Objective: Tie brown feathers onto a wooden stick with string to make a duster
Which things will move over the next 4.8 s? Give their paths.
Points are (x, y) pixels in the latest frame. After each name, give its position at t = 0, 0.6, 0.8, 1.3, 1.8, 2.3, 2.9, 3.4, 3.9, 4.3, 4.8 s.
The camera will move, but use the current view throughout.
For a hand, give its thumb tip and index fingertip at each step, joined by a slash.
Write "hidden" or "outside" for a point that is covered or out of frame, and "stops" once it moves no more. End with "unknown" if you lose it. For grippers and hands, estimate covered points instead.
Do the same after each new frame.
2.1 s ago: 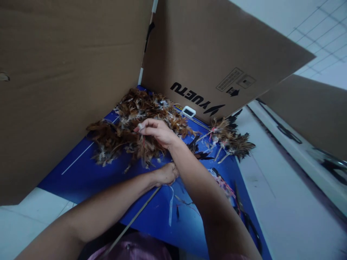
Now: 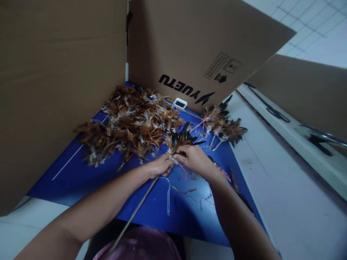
wooden stick with brown and black feather head: (171, 157) (168, 161) (171, 157) (174, 156) (174, 156) (172, 157) (172, 154) (172, 154) (171, 152) (175, 153) (179, 151)
red binding string: (182, 168) (153, 133) (142, 121) (187, 166) (185, 167) (185, 170) (184, 165) (172, 154) (171, 153) (175, 154) hidden
left hand: (176, 162)/(173, 162) (176, 162)/(174, 164) (175, 162)/(172, 160) (175, 164)/(173, 161) (177, 165)/(173, 162) (177, 166)/(172, 162) (177, 160)/(170, 159) (180, 160)/(173, 159) (179, 160)/(171, 161) (179, 156)/(173, 159) (183, 159)/(178, 160)
right hand: (176, 154)/(175, 155) (128, 138)/(131, 137) (137, 130)/(145, 129) (182, 155)/(178, 157) (180, 155)/(177, 158) (174, 159)/(173, 155) (192, 153)/(193, 157) (175, 157)/(175, 163) (173, 154)/(176, 165) (178, 154)/(179, 165) (181, 154)/(179, 162)

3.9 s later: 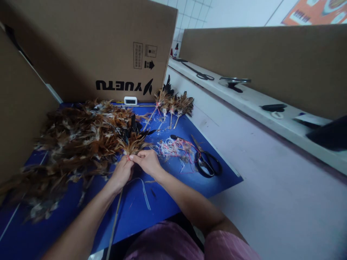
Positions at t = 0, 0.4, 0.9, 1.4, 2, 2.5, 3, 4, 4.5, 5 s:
wooden stick with brown and black feather head: (128, 155) (130, 154) (135, 150) (137, 148) (140, 146) (145, 145) (143, 146) (132, 154) stops
red binding string: (128, 157) (130, 156) hidden hidden hidden hidden (143, 148) (134, 154) stops
left hand: (137, 159)/(131, 163) (133, 155)/(132, 161) (139, 155)/(138, 159) (134, 157)/(135, 152) (138, 153)/(136, 145) (144, 154)/(142, 144) (148, 147)/(148, 150) (136, 154)/(133, 159) stops
right hand: (131, 156)/(140, 164) (132, 154)/(139, 162) (138, 152)/(140, 159) (140, 151)/(142, 159) (141, 150)/(139, 154) (146, 146)/(146, 152) (146, 146)/(145, 151) (139, 155)/(137, 159) stops

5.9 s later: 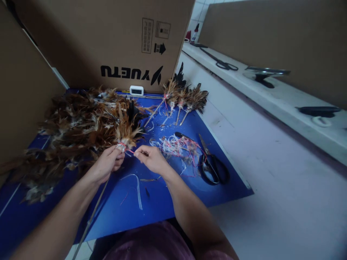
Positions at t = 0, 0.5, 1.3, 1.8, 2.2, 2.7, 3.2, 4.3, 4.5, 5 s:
wooden stick with brown and black feather head: (122, 146) (124, 148) (121, 148) (121, 148) (124, 150) (127, 152) (128, 153) (133, 154) stops
red binding string: (129, 151) (133, 152) (131, 158) (135, 157) (131, 153) (132, 154) (130, 154) (138, 155) (141, 155) (141, 154)
white string strip: (138, 188) (138, 188) (145, 194) (148, 173) (149, 187) (148, 183) stops
left hand: (126, 147)/(123, 153) (127, 150)/(123, 154) (125, 149)/(120, 153) (126, 150)/(121, 154) (128, 152)/(124, 156) (130, 152)/(128, 157) (130, 153)/(128, 161) (132, 159)/(135, 163) (134, 159)/(138, 159) (132, 157)/(138, 155)
right hand: (137, 154)/(136, 158) (141, 153)/(141, 158) (137, 178)/(137, 180) (149, 168)/(146, 170) (133, 159)/(134, 152) (136, 154)/(136, 161) (135, 159)/(133, 162) (136, 156)/(140, 158) (137, 156)/(141, 157) (138, 155)/(143, 157)

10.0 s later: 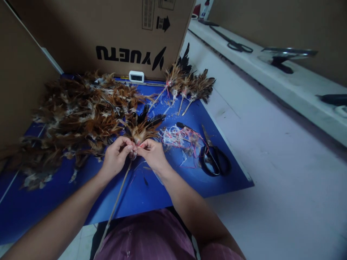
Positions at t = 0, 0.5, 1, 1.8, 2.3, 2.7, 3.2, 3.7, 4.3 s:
left hand: (132, 146)/(131, 147) (134, 147)/(134, 150) (136, 148)/(136, 151) (139, 149)/(139, 150) (136, 150)/(141, 150) (139, 149)/(139, 152) stops
right hand: (135, 148)/(141, 150) (137, 147)/(139, 149) (139, 147)/(139, 150) (142, 148)/(140, 150) (139, 149)/(138, 154) (144, 149)/(133, 145) (148, 145)/(143, 148) (154, 141)/(150, 135) (141, 147)/(141, 151)

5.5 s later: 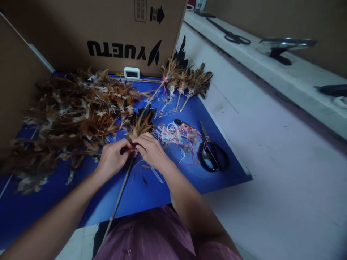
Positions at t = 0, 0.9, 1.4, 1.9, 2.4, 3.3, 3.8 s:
right hand: (139, 145)/(131, 144) (138, 144)/(132, 138) (140, 144)/(137, 138) (140, 143)/(137, 139) stops

